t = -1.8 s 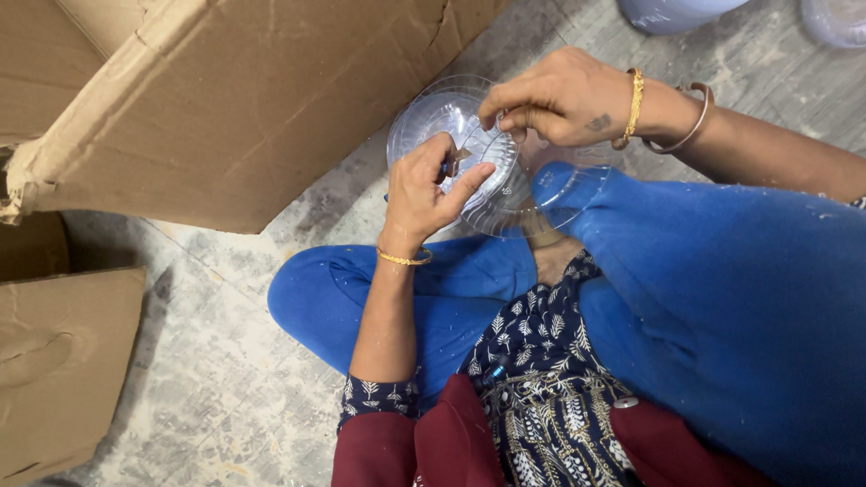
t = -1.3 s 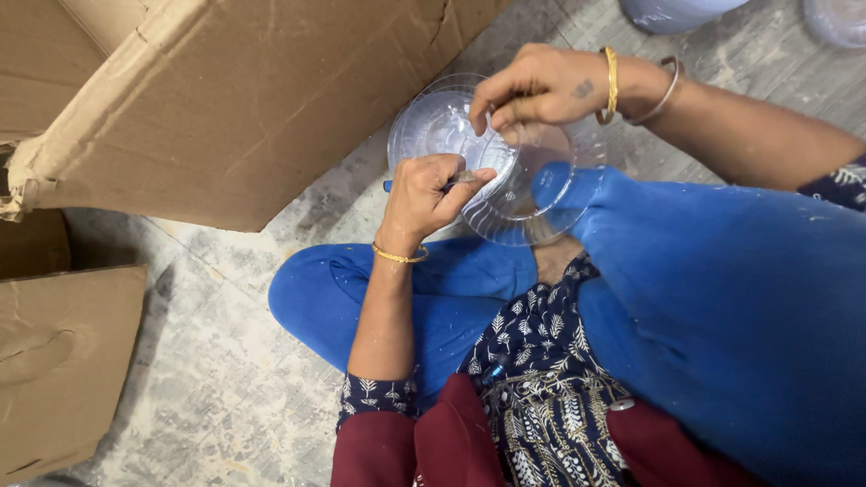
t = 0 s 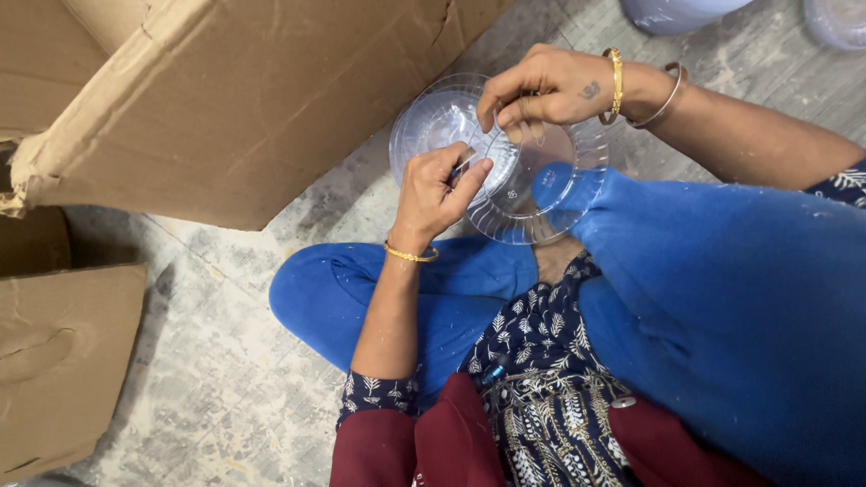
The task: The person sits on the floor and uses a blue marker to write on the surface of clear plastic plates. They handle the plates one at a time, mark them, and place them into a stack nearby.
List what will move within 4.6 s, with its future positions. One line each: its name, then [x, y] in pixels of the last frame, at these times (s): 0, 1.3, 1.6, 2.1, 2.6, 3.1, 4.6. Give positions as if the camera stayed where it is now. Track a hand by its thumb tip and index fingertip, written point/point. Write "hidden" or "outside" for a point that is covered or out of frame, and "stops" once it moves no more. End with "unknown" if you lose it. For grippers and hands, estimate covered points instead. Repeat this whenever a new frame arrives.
clear plastic plate: [534, 174] [537, 172] [537, 171] [539, 167] [540, 164] [540, 164] [439, 127]
small blue marker-like tool: [457, 168] [455, 163] [452, 171] [452, 161] [453, 161] [462, 164] [357, 163]
left hand: [487, 165]/[468, 173] [508, 187]/[455, 175] [501, 177]/[457, 183] [505, 173]/[457, 168] [503, 179]/[455, 173] [505, 176]/[460, 181] [381, 134]/[377, 143]
right hand: [483, 128]/[467, 132] [480, 114]/[467, 126] [481, 118]/[468, 130] [484, 108]/[471, 119] [481, 106]/[464, 111] [478, 107]/[462, 115] [505, 160]/[478, 124]

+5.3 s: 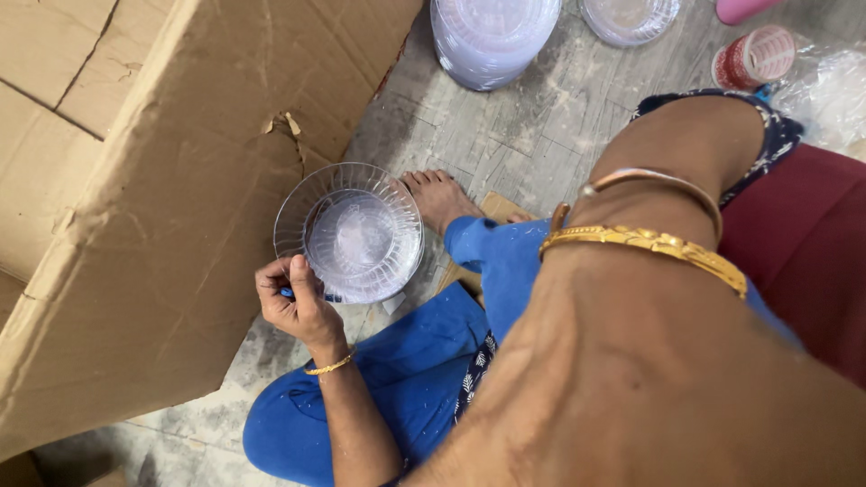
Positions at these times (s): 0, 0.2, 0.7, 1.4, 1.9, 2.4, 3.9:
clear plastic plate: [348, 230] [347, 229] [347, 228] [344, 228] [367, 236] [427, 232] [449, 230]
small blue marker-like tool: [288, 292] [288, 293] [289, 293] [288, 295] [311, 296] [341, 269] [374, 266]
left hand: [295, 257]/[296, 267] [294, 258]/[295, 268] [293, 258]/[294, 268] [291, 259]/[293, 269] [319, 265]/[321, 271] [388, 266]/[351, 249] [398, 249]/[380, 269]
right hand: [405, 191]/[363, 156] [403, 189]/[363, 155] [400, 188]/[362, 155] [392, 188]/[364, 155] [341, 203]/[328, 172] [363, 189]/[365, 180] [380, 193]/[386, 190]

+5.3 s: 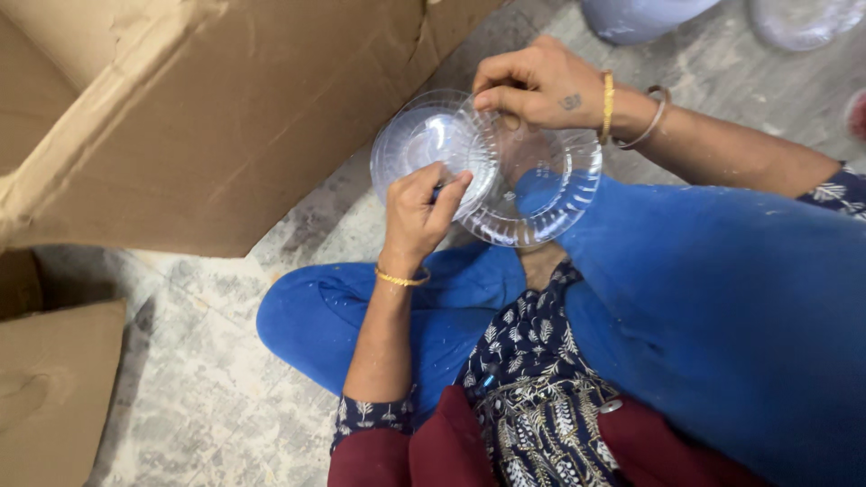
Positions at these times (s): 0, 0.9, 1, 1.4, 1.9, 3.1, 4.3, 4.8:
clear plastic plate: [526, 170] [512, 141] [512, 138] [513, 124] [503, 126] hidden hidden hidden
clear plastic plate: [434, 153] [434, 153] [434, 153] [434, 153] [434, 153] [438, 156] [449, 151] [454, 153]
small blue marker-like tool: [436, 192] [389, 188] [404, 181] [412, 173] [414, 174] [395, 180] [375, 154] [376, 164]
left hand: [469, 176]/[447, 193] [402, 158]/[404, 171] [424, 163]/[422, 169] [455, 175]/[429, 165] [447, 160]/[429, 173] [421, 155]/[405, 180] [404, 135]/[388, 139] [392, 137]/[386, 145]
right hand: [478, 103]/[480, 106] [500, 58]/[495, 67] [502, 52]/[496, 62] [509, 35]/[507, 47] [502, 42]/[501, 51] [491, 116]/[464, 76] [454, 88]/[450, 77] [453, 79]/[450, 75]

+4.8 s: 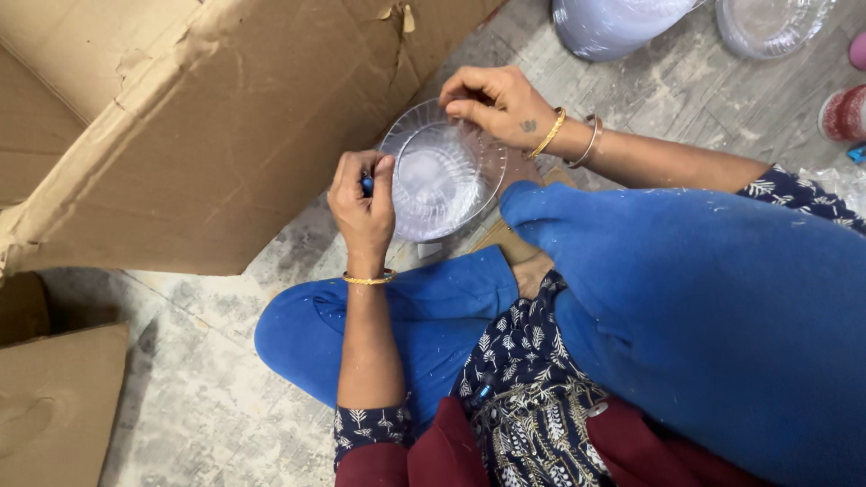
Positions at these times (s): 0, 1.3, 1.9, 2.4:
clear plastic plate: [438, 169] [468, 174] [486, 183] [480, 172]
small blue marker-like tool: [367, 183] [390, 186] [410, 195] [399, 189]
left hand: [381, 157]/[376, 164] [415, 169]/[396, 193] [439, 184]/[411, 203] [433, 177]/[404, 194]
right hand: [435, 100]/[432, 97] [465, 132]/[440, 118] [470, 137]/[444, 123] [471, 126]/[448, 112]

